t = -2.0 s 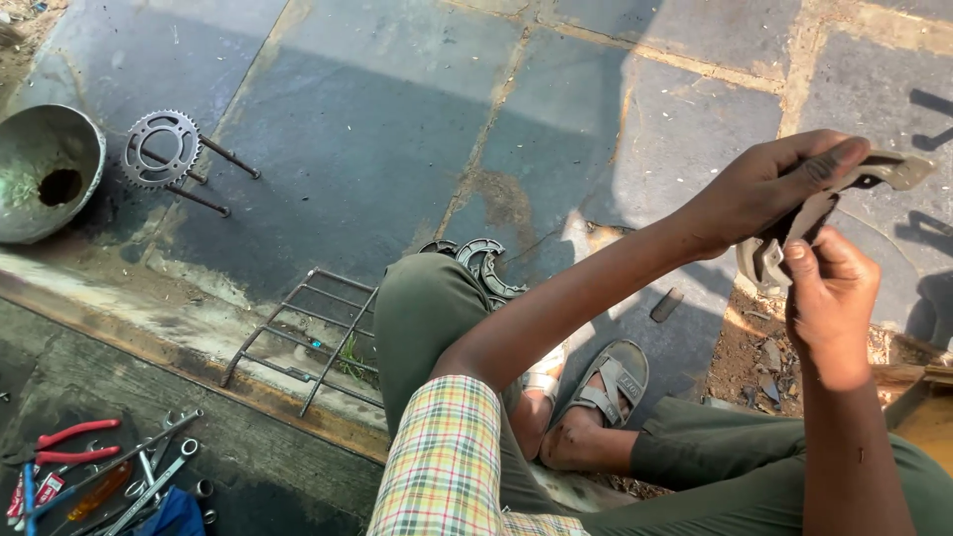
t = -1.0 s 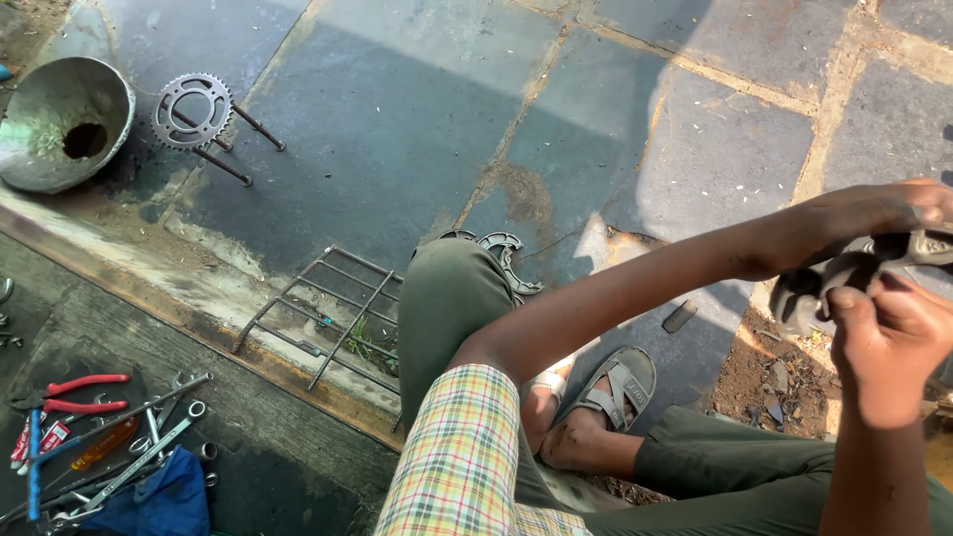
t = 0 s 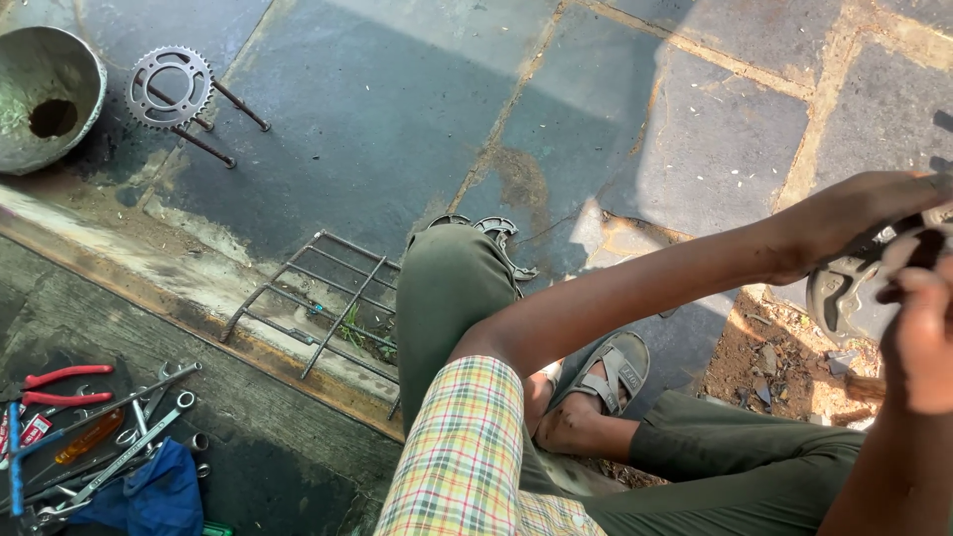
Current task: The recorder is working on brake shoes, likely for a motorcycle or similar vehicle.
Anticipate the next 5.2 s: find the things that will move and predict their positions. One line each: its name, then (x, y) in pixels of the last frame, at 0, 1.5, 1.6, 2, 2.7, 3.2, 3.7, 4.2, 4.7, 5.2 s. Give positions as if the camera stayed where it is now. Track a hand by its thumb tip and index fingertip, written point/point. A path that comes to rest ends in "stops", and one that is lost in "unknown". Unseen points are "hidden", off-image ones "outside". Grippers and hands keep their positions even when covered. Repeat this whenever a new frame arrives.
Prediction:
curved metal brake shoe: (867, 253) (886, 278) (881, 273) (887, 273) (883, 276) (882, 249) (844, 254) (832, 240) (855, 242) (831, 215)
folded piece of sandpaper: (911, 253) hidden (882, 295) (909, 287) outside (843, 285) (823, 283) (900, 262) (808, 300) (831, 262)
left hand: (935, 196)/(933, 237) (951, 215)/outside outside (949, 212)/outside (926, 218)/outside (918, 196)/(933, 242) (888, 194)/(885, 252) (860, 180)/(878, 224) (894, 173)/(891, 233) (858, 142)/(861, 201)

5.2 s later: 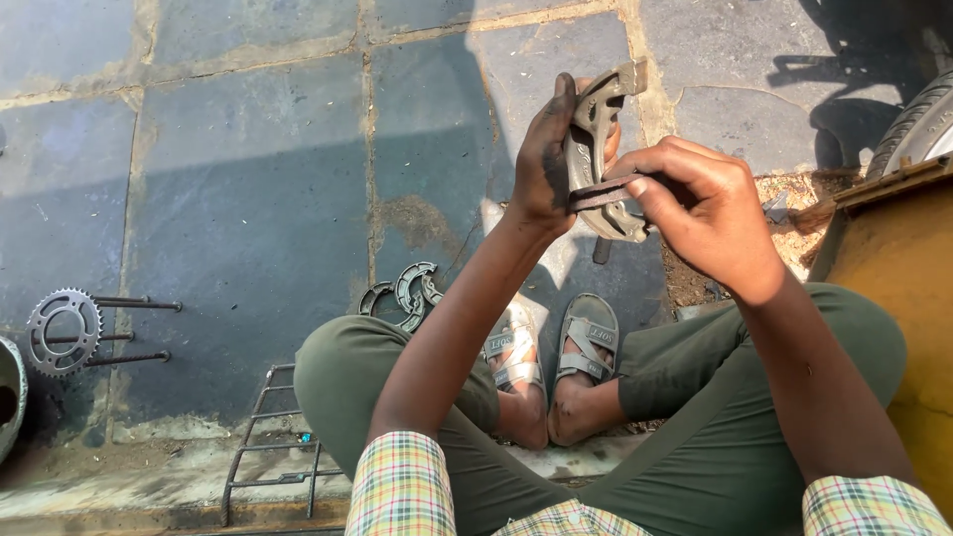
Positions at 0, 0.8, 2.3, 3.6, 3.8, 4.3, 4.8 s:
curved metal brake shoe: (590, 146) (605, 154) (622, 142) hidden hidden hidden hidden
folded piece of sandpaper: (603, 192) (611, 174) (657, 137) (647, 115) (635, 118) (639, 116) (631, 119)
left hand: (559, 83)/(608, 118) (588, 104)/(614, 100) (604, 107)/(626, 114) (634, 127)/(612, 155) (641, 130)/(612, 153) (641, 139)/(609, 148) (643, 136)/(613, 141)
right hand: (630, 186)/(622, 172) (636, 166)/(652, 158) (671, 128)/(679, 143) (664, 113)/(682, 148) (654, 112)/(678, 147) (667, 126)/(676, 151) (661, 123)/(674, 158)

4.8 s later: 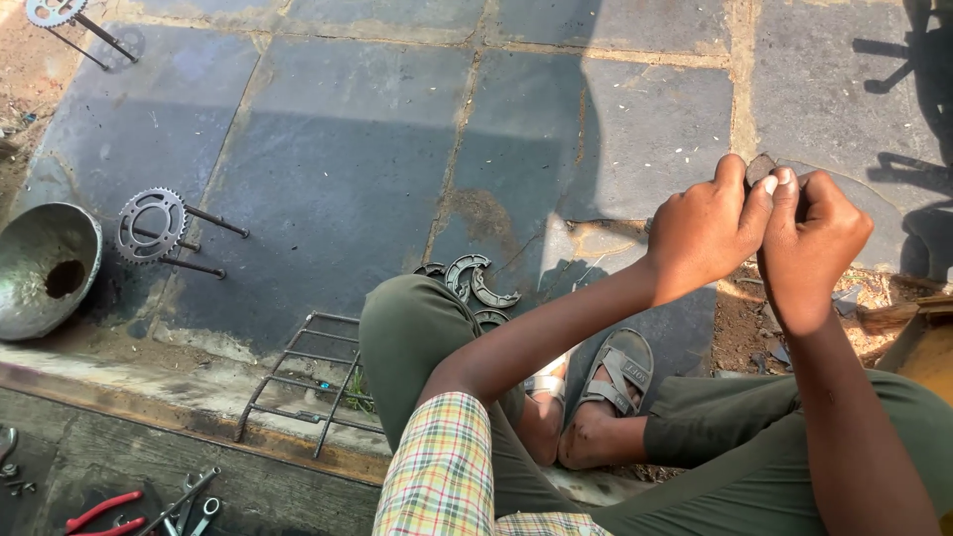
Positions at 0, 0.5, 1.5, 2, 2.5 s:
folded piece of sandpaper: (761, 170) (769, 172) (775, 159) (788, 159) (740, 183)
left hand: (775, 187)/(737, 186) (775, 188)/(739, 193) (780, 190)/(743, 203) (764, 170)/(736, 195) (773, 176)/(747, 195)
right hand: (789, 182)/(792, 219) (787, 180)/(767, 191) (776, 175)/(762, 158) (774, 177)/(766, 155) (788, 182)/(769, 173)

